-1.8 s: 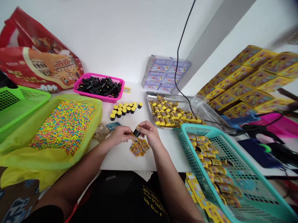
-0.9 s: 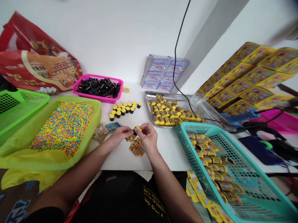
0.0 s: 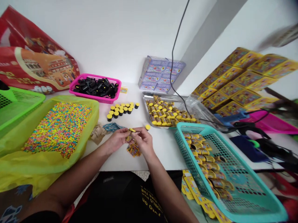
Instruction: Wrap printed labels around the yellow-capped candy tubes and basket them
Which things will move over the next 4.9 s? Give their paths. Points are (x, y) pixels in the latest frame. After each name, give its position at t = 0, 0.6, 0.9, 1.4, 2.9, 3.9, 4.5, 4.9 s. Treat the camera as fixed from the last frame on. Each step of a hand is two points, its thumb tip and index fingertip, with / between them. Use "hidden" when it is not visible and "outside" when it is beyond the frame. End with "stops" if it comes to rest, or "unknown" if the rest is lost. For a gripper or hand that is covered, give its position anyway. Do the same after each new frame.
yellow printed label sleeve: (129, 138) (132, 140) (132, 134) (129, 131) stops
left hand: (130, 132)/(129, 133) (126, 129)/(130, 127) (130, 128)/(130, 132) (128, 129)/(129, 129) (130, 130)/(131, 132) stops
right hand: (132, 132)/(133, 130) (128, 138)/(131, 131) (131, 140)/(129, 132) (129, 137)/(129, 132) (131, 137)/(131, 133) stops

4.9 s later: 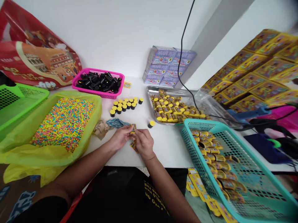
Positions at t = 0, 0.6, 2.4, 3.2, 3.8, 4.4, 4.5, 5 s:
yellow printed label sleeve: hidden hidden hidden (143, 138) (145, 133) (142, 131) (140, 129) hidden
left hand: (134, 127)/(132, 129) (132, 125)/(132, 128) (118, 127)/(117, 126) (141, 135)/(140, 136) (143, 131)/(140, 134) (143, 129)/(141, 131) (142, 128)/(141, 130) (142, 129)/(138, 129)
right hand: (136, 135)/(133, 130) (139, 134)/(135, 134) (189, 165)/(188, 158) (154, 141)/(154, 144) (147, 133)/(149, 136) (142, 131)/(145, 132) (141, 130)/(144, 129) (120, 115)/(120, 113)

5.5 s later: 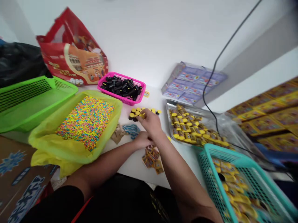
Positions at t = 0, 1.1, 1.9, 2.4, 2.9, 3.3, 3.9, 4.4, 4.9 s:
black candy tube with yellow cap: (142, 116) (167, 143) (161, 145) (160, 145) (158, 143) stops
yellow printed label sleeve: hidden (160, 145) (157, 147) (156, 146) (156, 141) (155, 141) (158, 138) stops
left hand: (159, 141)/(154, 141) (164, 147)/(160, 144) (163, 141)/(158, 142) (162, 135)/(159, 143) (159, 136)/(158, 139) (159, 136)/(157, 140) (156, 134)/(158, 137) (158, 136)/(159, 140) (157, 140)/(160, 138)
right hand: (138, 117)/(141, 114) (164, 139)/(167, 139) (160, 144)/(159, 140) (157, 146)/(161, 145) (157, 146)/(159, 140) (157, 148)/(158, 140) (159, 145)/(161, 139) (158, 145)/(155, 140) (159, 144)/(158, 139)

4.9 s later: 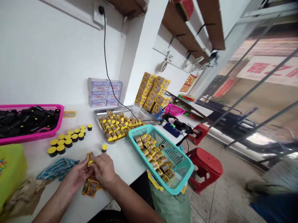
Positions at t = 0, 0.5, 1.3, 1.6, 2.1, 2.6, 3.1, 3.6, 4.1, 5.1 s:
black candy tube with yellow cap: (91, 162) (92, 162) (92, 163) (95, 166) (94, 167) (97, 166) (95, 170) (139, 157) hidden hidden
yellow printed label sleeve: (90, 157) (93, 157) (93, 158) (93, 163) (93, 163) (95, 166) (93, 172) (137, 158) hidden hidden
blue striped cloth: (58, 169) (58, 169) (58, 169) (58, 169) (58, 169) (58, 169) (58, 169) (58, 169) (58, 169) (69, 165)
left hand: (91, 159)/(92, 156) (92, 159)/(93, 157) (94, 160)/(94, 158) (94, 158)/(94, 160) (95, 159)/(94, 161) (97, 161)/(98, 161) (99, 163)/(96, 162) (100, 160)/(99, 162) (86, 155)/(80, 164) (58, 171)/(50, 180)
right hand: (92, 162)/(90, 158) (92, 165)/(90, 160) (98, 163)/(93, 161) (99, 161)/(96, 162) (96, 162)/(94, 162) (91, 174)/(95, 161) (95, 168)/(96, 164) (137, 155)/(140, 154) (158, 155)/(160, 155) unknown

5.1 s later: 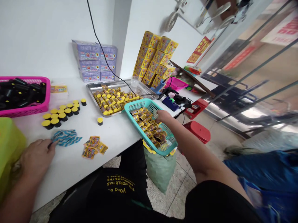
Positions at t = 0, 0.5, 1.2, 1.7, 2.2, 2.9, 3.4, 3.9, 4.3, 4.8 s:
black candy tube with yellow cap: (75, 111) (75, 111) (75, 111) (75, 111) (75, 111) (76, 114) (94, 129) (94, 129) (89, 129) (90, 135)
yellow printed label sleeve: hidden hidden (93, 141) (91, 138) (89, 134) (85, 133) (92, 136) (93, 137) (88, 135) (88, 139)
left hand: (55, 142)/(50, 149) (60, 142)/(56, 142) (94, 139)/(90, 140) (90, 137)/(87, 139) (90, 133)/(88, 139) (90, 133)/(83, 137) (93, 134)/(90, 137) (93, 133)/(91, 134) (91, 135)/(89, 134) (88, 134)/(89, 135)

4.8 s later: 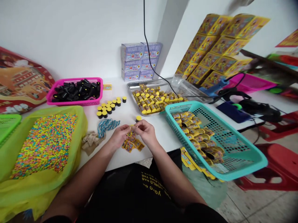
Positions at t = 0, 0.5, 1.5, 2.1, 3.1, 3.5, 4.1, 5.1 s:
yellow printed label sleeve: (131, 133) (129, 130) (129, 129) (127, 127) (128, 125) (127, 125) (128, 125) (129, 126)
left hand: (131, 128)/(130, 129) (134, 133)/(130, 129) (128, 124)/(131, 128) (126, 123)/(127, 125) (127, 125)/(129, 126) (126, 124)/(128, 125) (129, 126)/(129, 127) (131, 127)/(131, 129)
right hand: (132, 127)/(136, 127) (130, 126)/(133, 125) (133, 131)/(136, 129) (127, 133)/(127, 125) (131, 132)/(129, 127) (130, 131)/(128, 126) (131, 132)/(128, 127) (134, 132)/(129, 129)

